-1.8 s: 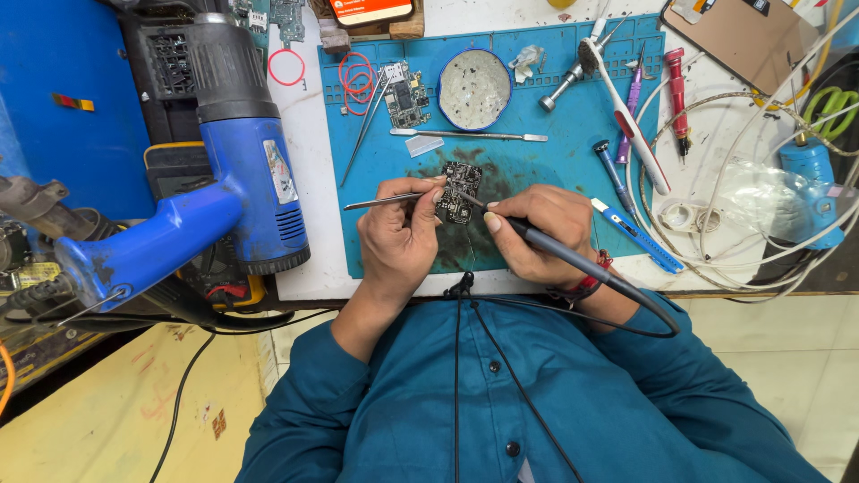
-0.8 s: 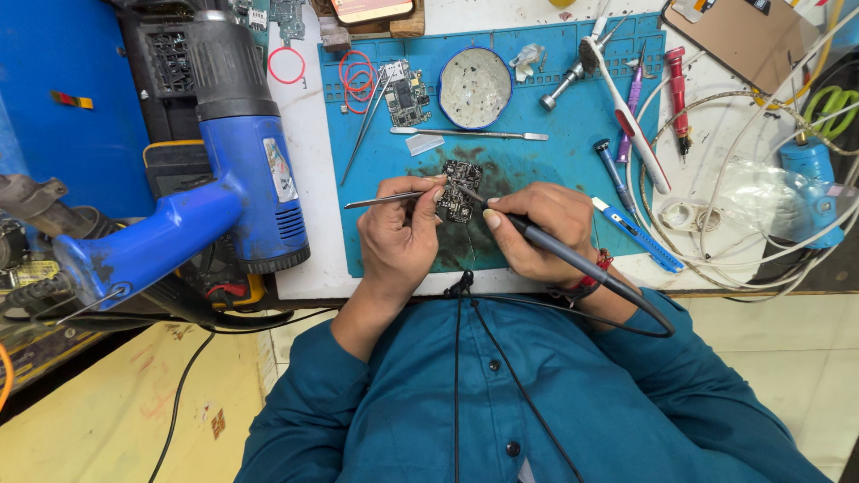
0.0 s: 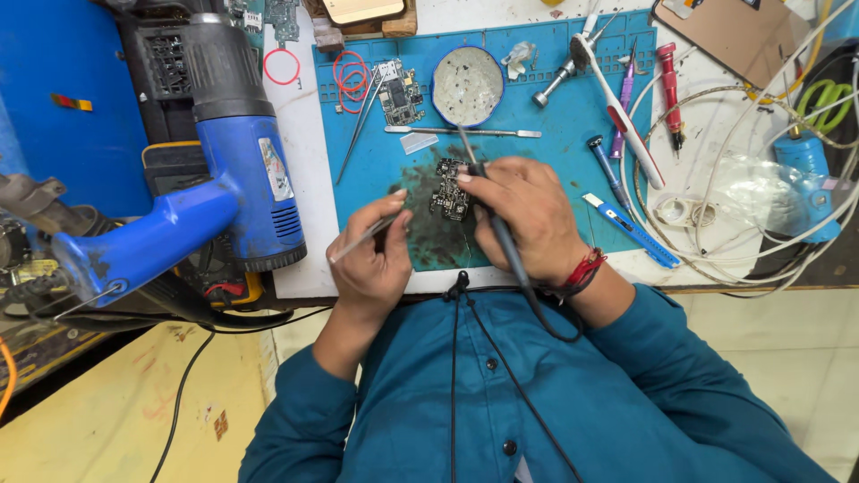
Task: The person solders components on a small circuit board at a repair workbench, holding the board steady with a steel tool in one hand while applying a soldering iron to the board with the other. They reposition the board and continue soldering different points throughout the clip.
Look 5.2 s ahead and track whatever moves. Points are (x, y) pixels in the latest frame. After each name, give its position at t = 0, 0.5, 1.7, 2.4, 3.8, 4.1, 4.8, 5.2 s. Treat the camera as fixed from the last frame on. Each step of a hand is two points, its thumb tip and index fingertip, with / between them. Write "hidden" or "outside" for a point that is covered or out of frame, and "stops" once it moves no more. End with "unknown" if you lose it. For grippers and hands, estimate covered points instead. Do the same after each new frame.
small black circuit board: (452, 190) (428, 171) (422, 152) (420, 147) (424, 156) stops
steel tweezers: (368, 233) (357, 225) (359, 187) (356, 183) (361, 190) stops
grey soldering iron: (498, 223) (470, 203) (492, 199) (491, 195) (494, 206) stops
left hand: (404, 213)/(392, 202) (391, 194)/(383, 177) (399, 168)/(391, 164) (398, 165)/(389, 161) (402, 173)/(391, 169) stops
right hand: (482, 208)/(464, 180) (437, 191)/(437, 155) (448, 177)/(453, 171) (447, 173)/(452, 166) (455, 183)/(461, 179) (455, 183)/(463, 181) stops

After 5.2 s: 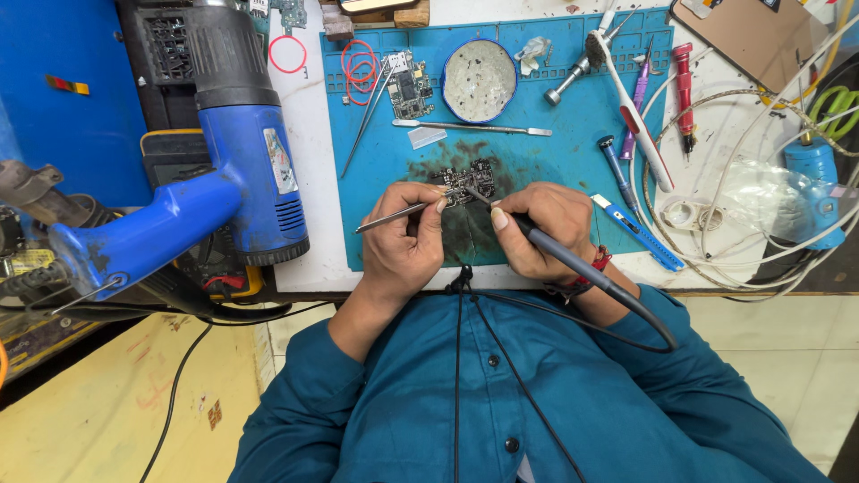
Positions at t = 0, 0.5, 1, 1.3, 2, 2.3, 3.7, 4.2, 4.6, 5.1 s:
grey soldering iron: (536, 236) (535, 237) (535, 238) (536, 237) (534, 237) (533, 236) (554, 221) (547, 231) stops
right hand: (497, 209)/(506, 210) (497, 209)/(504, 210) (496, 210)/(505, 211) (497, 209)/(506, 210) (496, 209)/(503, 210) (493, 209)/(502, 209) (514, 192)/(528, 178) (510, 206)/(517, 201) stops

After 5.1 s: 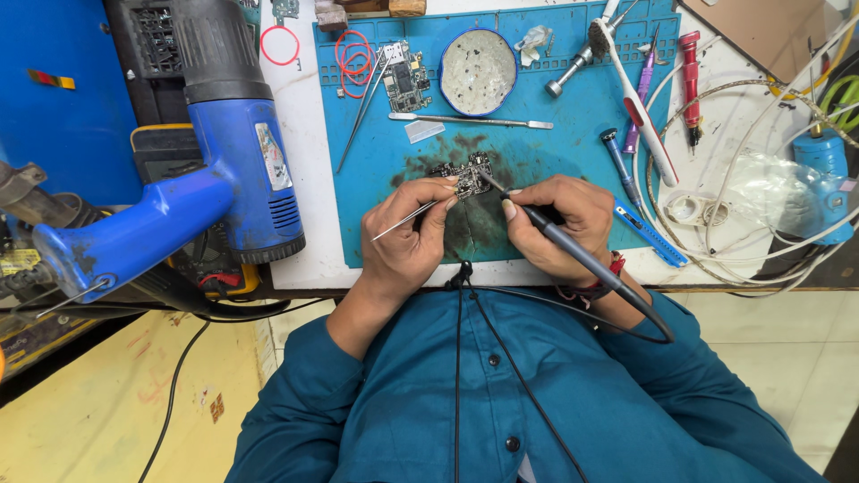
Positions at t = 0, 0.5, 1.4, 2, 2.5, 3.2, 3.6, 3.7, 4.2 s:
steel tweezers: (412, 216) (413, 217) (412, 216) (412, 216) (412, 216) (406, 208) (379, 188) (372, 182) (403, 104)
grey soldering iron: (550, 229) (549, 232) (550, 233) (549, 233) (550, 233) (559, 221) (502, 203) (503, 204) (532, 203)
left hand: (451, 196)/(445, 191) (452, 197)/(444, 192) (451, 197)/(445, 191) (453, 197)/(444, 191) (452, 197)/(445, 191) (448, 193)/(438, 186) (417, 176)/(403, 162) (409, 167)/(396, 155) (435, 90)/(430, 79)
right hand: (512, 203)/(518, 196) (511, 206)/(518, 199) (511, 207)/(519, 200) (510, 209)/(518, 201) (512, 208)/(520, 202) (521, 190)/(525, 177) (481, 192)/(480, 149) (473, 194)/(479, 153) (487, 181)/(510, 148)

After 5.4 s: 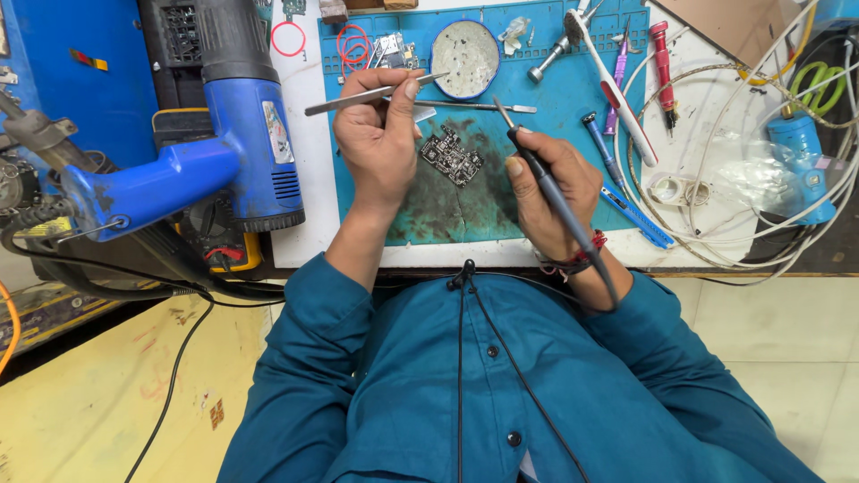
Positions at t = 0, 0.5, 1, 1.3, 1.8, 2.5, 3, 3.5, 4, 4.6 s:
steel tweezers: (376, 94) (372, 100) (364, 142) (399, 171) (405, 175) (405, 175) (405, 174) (405, 176) (390, 175) (387, 175)
grey soldering iron: (548, 185) (550, 186) (551, 190) (553, 205) (544, 211) (543, 213) (544, 212) (544, 214) (513, 196) (507, 196)
left hand: (411, 83)/(403, 78) (410, 90)/(403, 87) (407, 136)/(400, 133) (439, 166)/(434, 163) (446, 169)/(442, 167) (445, 167)/(441, 167) (445, 167)/(440, 167) (445, 167)/(440, 167) (437, 164)/(429, 160) (431, 164)/(423, 162)
right hand: (509, 157)/(523, 133) (512, 164)/(519, 142) (517, 167)/(519, 152) (523, 178)/(520, 179) (509, 189)/(512, 190) (507, 189)/(510, 190) (508, 187)/(511, 189) (509, 189)/(511, 191) (468, 191)/(487, 149) (476, 182)/(482, 151)

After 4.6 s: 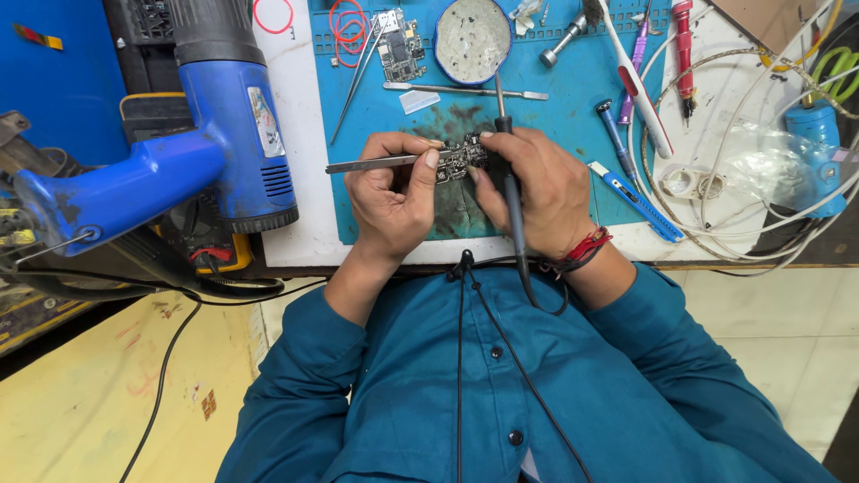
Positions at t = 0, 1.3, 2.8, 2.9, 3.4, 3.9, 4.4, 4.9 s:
grey soldering iron: (511, 185) (535, 216) stops
right hand: (478, 170)/(486, 137) (496, 191)/(504, 182) stops

